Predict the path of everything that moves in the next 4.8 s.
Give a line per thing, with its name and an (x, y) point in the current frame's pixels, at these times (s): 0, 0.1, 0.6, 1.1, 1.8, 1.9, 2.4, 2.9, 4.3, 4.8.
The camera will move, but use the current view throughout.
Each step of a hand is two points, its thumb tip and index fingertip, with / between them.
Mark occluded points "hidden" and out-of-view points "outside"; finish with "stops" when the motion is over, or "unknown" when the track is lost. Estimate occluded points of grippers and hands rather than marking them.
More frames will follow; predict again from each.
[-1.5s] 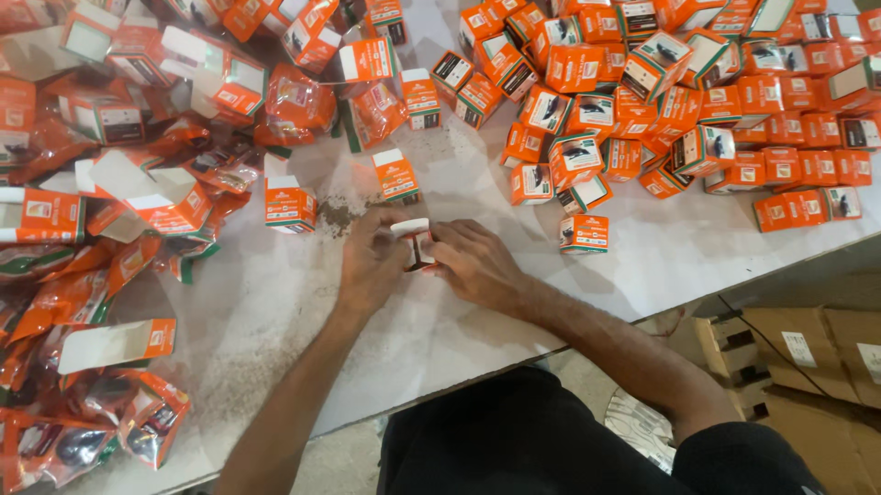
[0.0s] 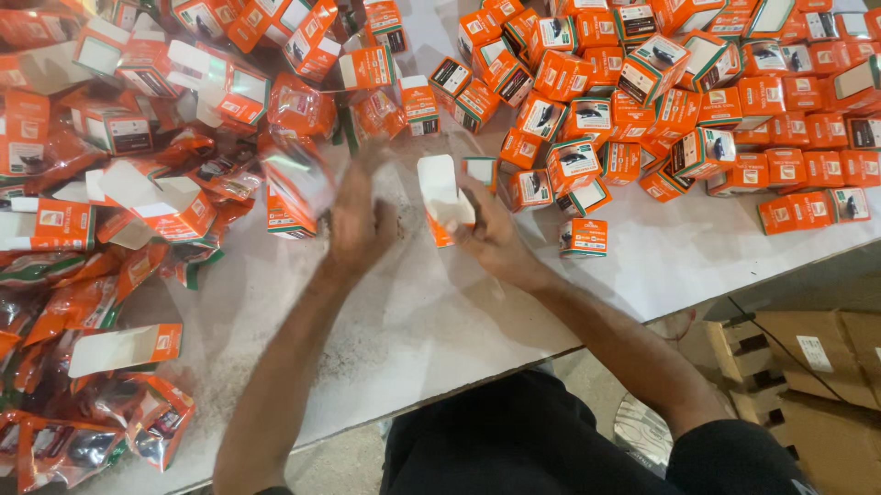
small orange carton: (445, 209) (429, 218) (421, 237) (415, 227) (413, 233) (410, 234) (405, 248) (407, 243) (407, 246) (417, 252)
orange and green plastic packet: (379, 117) (379, 117) (376, 194) (423, 254) (409, 239) (411, 243) (401, 254) (405, 251) hidden hidden
left hand: (379, 202)/(385, 154) (372, 149)/(366, 103) (380, 197)/(366, 184) (421, 266)/(421, 241) (404, 242)/(392, 217) (400, 239)/(402, 222) (223, 397)/(150, 370) (388, 237)/(393, 232) (400, 248)/(403, 232) (425, 279)/(415, 247)
right hand: (450, 223)/(446, 183) (430, 242)/(445, 183) (435, 267)/(435, 224) (437, 266)/(430, 227) (427, 270)/(431, 221) (425, 268)/(432, 215) (421, 271)/(404, 240) (423, 273)/(409, 243) (420, 269)/(407, 238) (430, 268)/(425, 240)

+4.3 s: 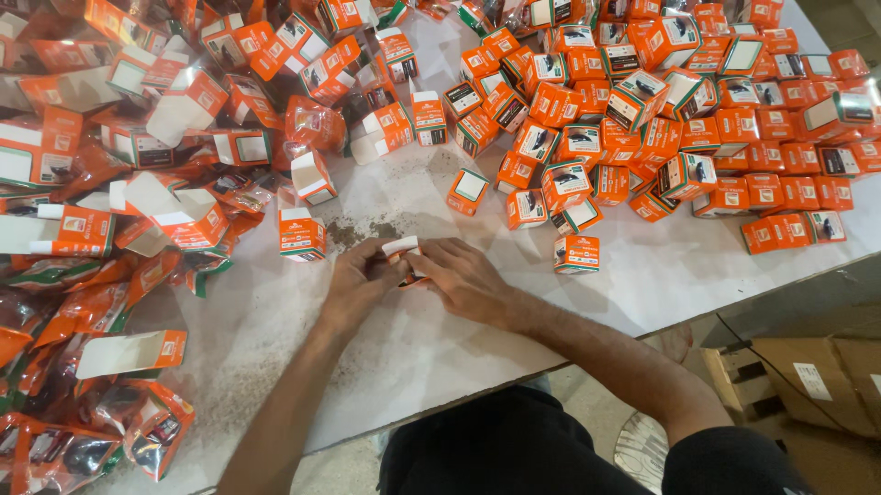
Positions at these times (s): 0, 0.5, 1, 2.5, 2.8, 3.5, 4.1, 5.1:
small orange carton: (406, 263) (417, 268) (416, 267) (414, 262) (481, 152) (473, 164) stops
small orange carton: (301, 235) (301, 235) (301, 235) (301, 235) (302, 233) (402, 263) (393, 257) (391, 257)
orange and green plastic packet: hidden hidden hidden (249, 196) (249, 196) (273, 184) (406, 266) hidden
left hand: (400, 264)/(403, 249) (423, 293)/(414, 262) (396, 261)/(401, 251) (409, 295)/(412, 274) (325, 243)/(283, 220) (283, 184)/(263, 140) (413, 282)/(390, 255) (386, 257)/(390, 240)
right hand: (418, 284)/(407, 254) (428, 284)/(424, 256) (423, 287)/(424, 250) (432, 287)/(426, 273) (458, 216)/(471, 181) (417, 287)/(412, 238) (423, 282)/(410, 238) (420, 279)/(402, 254)

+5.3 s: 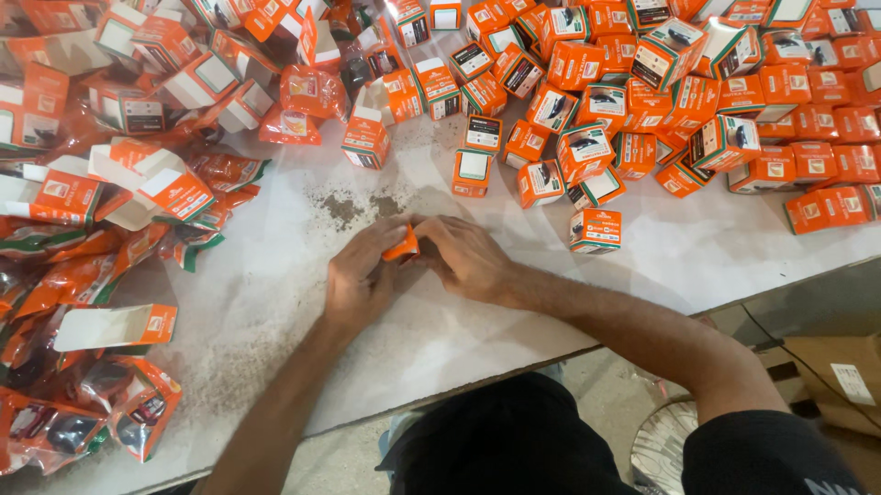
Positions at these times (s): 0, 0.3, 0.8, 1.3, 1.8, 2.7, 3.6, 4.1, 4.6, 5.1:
small orange carton: (402, 245) (406, 246) (478, 121) (531, 68) stops
small orange carton: (365, 139) (365, 139) (365, 139) (421, 201) (405, 225) (396, 221) (398, 220) (406, 227) (396, 227) (399, 225)
orange and green plastic packet: (289, 127) (289, 127) (289, 127) (289, 127) (288, 168) (406, 226) (405, 235) (375, 237) (403, 242) (406, 228)
left hand: (400, 260)/(401, 230) (404, 260)/(399, 246) (379, 209)/(362, 183) (354, 184)/(357, 167) (307, 177)/(277, 152) (425, 248)/(388, 205) (401, 251)/(395, 235) (364, 234)/(352, 225) (390, 266)/(397, 223) (401, 214)/(397, 192)
right hand: (432, 262)/(415, 226) (421, 260)/(413, 221) (448, 192)/(463, 147) (413, 226)/(418, 184) (412, 254)/(408, 202) (423, 250)/(412, 209) (417, 256)/(412, 209) (412, 258)/(412, 205) (415, 257)/(407, 214) (421, 255)/(420, 201)

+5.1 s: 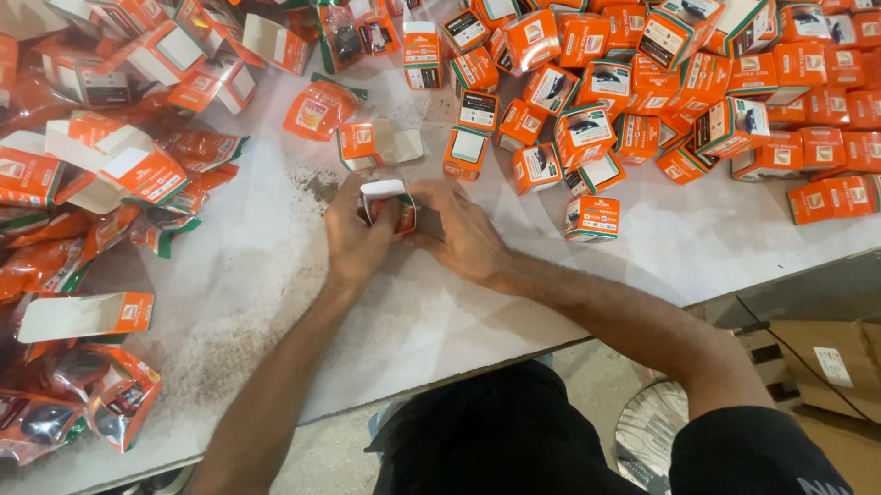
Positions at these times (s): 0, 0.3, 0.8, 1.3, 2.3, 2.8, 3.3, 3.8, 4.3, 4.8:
small orange carton: (388, 209) (386, 211) (398, 224) (393, 213) (486, 116) stops
small orange carton: (372, 146) (372, 146) (372, 146) (372, 146) (396, 200) (394, 198) (397, 202) (397, 207) stops
orange and green plastic packet: (321, 110) (321, 110) (321, 110) (321, 110) (353, 135) (408, 207) (400, 208) (395, 213) hidden hidden
left hand: (391, 197)/(387, 173) (366, 228)/(387, 199) (406, 250)/(399, 220) (396, 245)/(396, 224) (363, 147)/(338, 120) (404, 232)/(390, 202) (391, 203)/(368, 175) (374, 203)/(394, 195) (406, 239)/(399, 210) (399, 240)/(400, 219)
right hand: (412, 241)/(411, 185) (421, 235)/(401, 192) (423, 237)/(414, 199) (427, 241)/(404, 220) (405, 232)/(410, 171) (416, 237)/(408, 188) (417, 237)/(416, 179) (416, 235)/(402, 197) (419, 233)/(424, 195) (422, 234)/(412, 222)

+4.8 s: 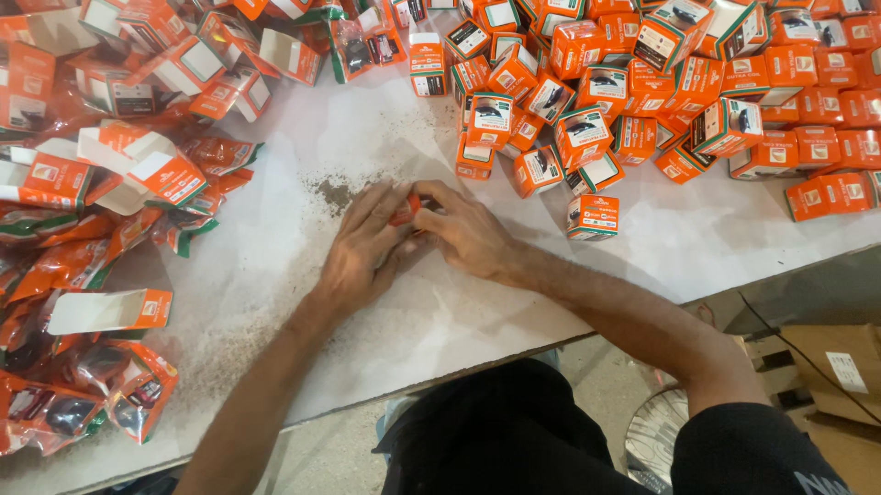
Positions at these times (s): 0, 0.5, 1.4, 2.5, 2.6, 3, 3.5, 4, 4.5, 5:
small orange carton: (407, 212) (511, 81) stops
small orange carton: (289, 55) (338, 75) (395, 204) (391, 203) (387, 206) (391, 210) (398, 220) (398, 216) (499, 16) (499, 16)
small orange carton: (165, 173) (165, 173) (165, 173) (165, 173) (165, 173) (165, 173) (165, 173) (165, 173) (322, 121) (402, 193)
orange and green plastic packet: (365, 47) (365, 47) (313, 185) (397, 204) (393, 207) (394, 217) hidden hidden hidden hidden
left hand: (405, 241)/(407, 220) (320, 76)/(322, 69) (335, 197)/(315, 176) (394, 205)/(374, 188) (395, 200)/(389, 190) (376, 205)/(386, 197) (401, 237)/(397, 210) (401, 246)/(402, 224) (303, 131)/(306, 115) (261, 162)/(239, 141)
right hand: (428, 236)/(418, 224) (414, 204)/(436, 130) (406, 242)/(406, 198) (419, 233)/(413, 173) (419, 234)/(410, 186) (414, 237)/(398, 201) (418, 235)/(421, 191) (424, 240)/(400, 218) (402, 222)/(407, 158) (404, 225)/(404, 172)

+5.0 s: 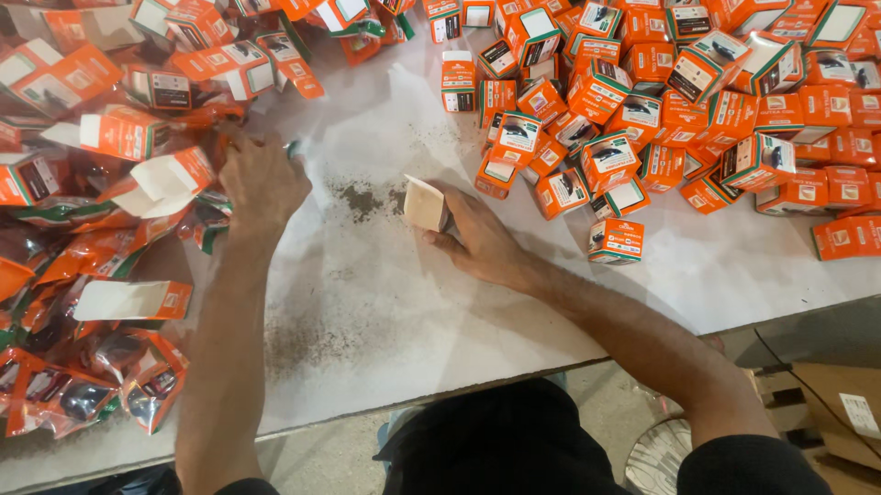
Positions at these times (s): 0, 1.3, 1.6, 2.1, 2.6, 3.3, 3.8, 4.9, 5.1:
small orange carton: (425, 205) (422, 211) (422, 209) (421, 217) (432, 224) (434, 231) (507, 63) (520, 56) (520, 56)
small orange carton: hidden (285, 151) (285, 151) (285, 151) (285, 151) (285, 151) (337, 123) (421, 214) (418, 224)
orange and green plastic packet: (255, 148) (418, 209) (417, 211) (421, 224) hidden hidden hidden hidden hidden
orange and green plastic packet: hidden (278, 220) (278, 220) (278, 220) (278, 220) (278, 220) hidden (428, 240) (426, 237)
left hand: (285, 163)/(267, 142) (421, 215)/(415, 192) (425, 210)/(423, 200) (419, 204)/(426, 202) (428, 245)/(425, 221) (420, 261)/(425, 243) (347, 158)/(325, 115) (438, 257)/(426, 226) (435, 241)/(424, 225)
right hand: (423, 236)/(426, 183) (438, 248)/(440, 194) (436, 244)/(435, 194) (434, 245)/(439, 215) (443, 245)/(445, 204) (450, 251)/(440, 240) (475, 173)/(542, 106) (438, 254)/(434, 204) (433, 259)/(430, 209)

